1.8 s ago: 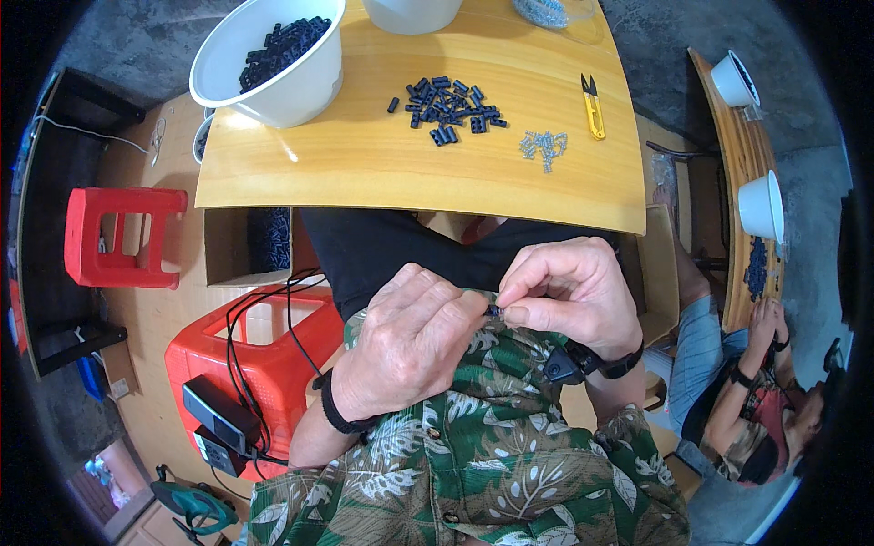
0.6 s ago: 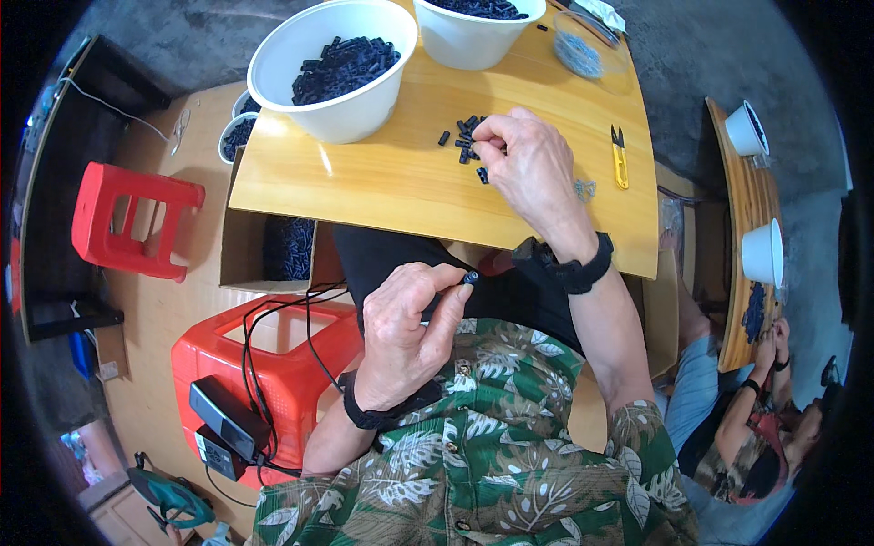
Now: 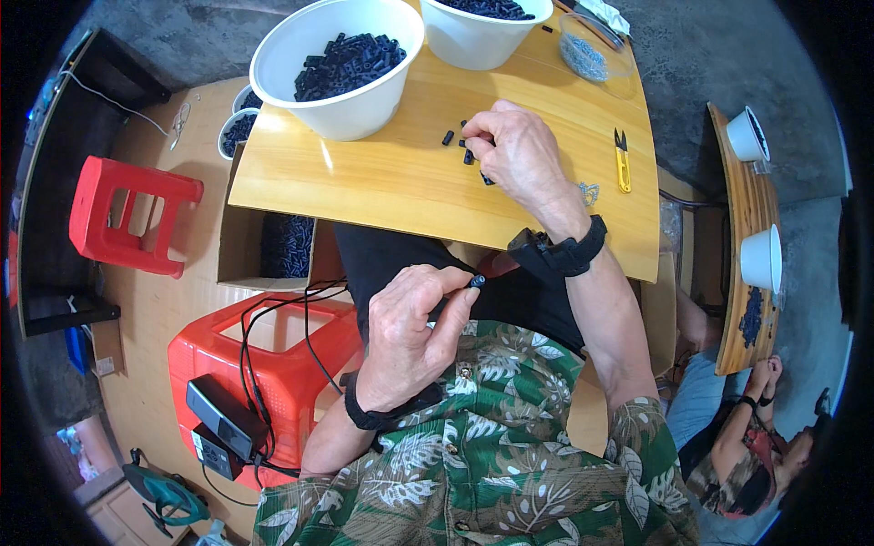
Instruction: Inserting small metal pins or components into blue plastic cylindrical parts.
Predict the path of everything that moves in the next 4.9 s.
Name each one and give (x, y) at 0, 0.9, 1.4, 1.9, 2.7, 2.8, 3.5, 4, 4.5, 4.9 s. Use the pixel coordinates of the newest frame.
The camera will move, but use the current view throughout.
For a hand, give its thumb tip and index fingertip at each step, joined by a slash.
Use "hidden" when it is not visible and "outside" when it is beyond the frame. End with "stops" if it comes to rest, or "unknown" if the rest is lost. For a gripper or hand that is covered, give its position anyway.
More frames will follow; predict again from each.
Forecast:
dark blue plastic cylinder: (477, 281) (476, 281) (473, 280) (472, 281) (501, 316) (509, 323) (516, 339) stops
slim dark blue plastic insert: hidden hidden hidden (529, 172) (534, 298) (537, 309) (535, 339) (525, 336) stops
left hand: (469, 292)/(464, 283) (471, 291)/(466, 282) (466, 291)/(462, 282) (467, 291)/(463, 282) (493, 324)/(492, 312) (498, 333)/(501, 316) (505, 347)/(515, 331) (495, 347)/(505, 330) (497, 347)/(508, 333) (502, 345)/(510, 331)
right hand: (474, 139)/(473, 133) (493, 143)/(490, 135) (517, 162)/(514, 159) (512, 173)/(513, 172) (548, 296)/(537, 285) (550, 311)/(540, 300) (546, 340)/(546, 335) (537, 338)/(540, 333) (540, 340)/(541, 332) (530, 340)/(530, 333)

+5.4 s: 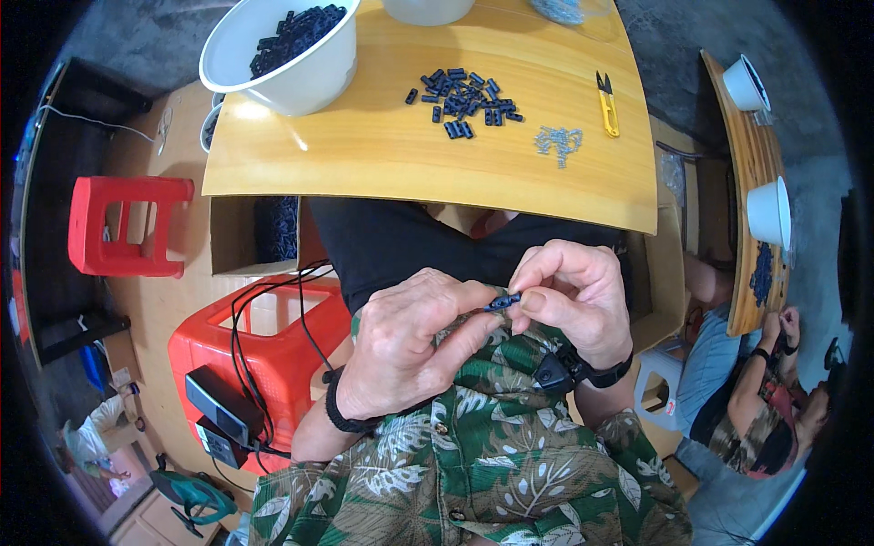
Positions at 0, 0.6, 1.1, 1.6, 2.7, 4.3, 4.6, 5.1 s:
dark blue plastic cylinder: (498, 303) (502, 295) (498, 290) (501, 310) (234, 229) hidden hidden hidden
dark blue plastic cylinder: hidden hidden hidden hidden hidden (507, 263) (489, 272) (490, 278)
left hand: (490, 321)/(494, 296) (485, 308)/(493, 291) (479, 305)/(484, 282) (491, 321)/(497, 299) (227, 233)/(234, 222) (452, 265)/(456, 241) (473, 287)/(474, 261) (485, 291)/(483, 270)
right hand: (518, 299)/(516, 292) (522, 294)/(520, 297) (503, 291)/(498, 281) (507, 326)/(450, 288) (526, 159)/(520, 168) (518, 258)/(501, 245) (500, 277)/(497, 266) (500, 283)/(497, 265)

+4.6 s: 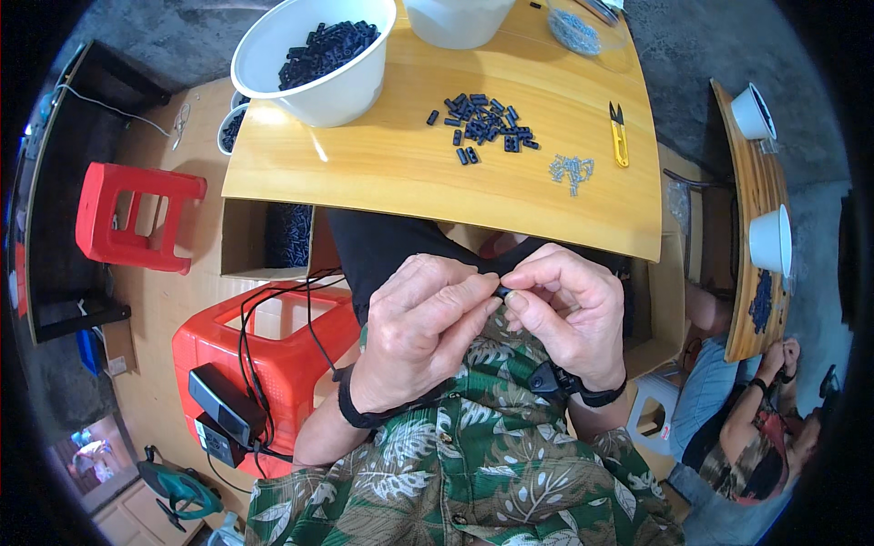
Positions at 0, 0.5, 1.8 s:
dark blue plastic cylinder: (501, 291) (502, 295) (479, 285)
right hand: (511, 295)/(509, 285) (511, 301)/(510, 284) (598, 196)/(596, 188)

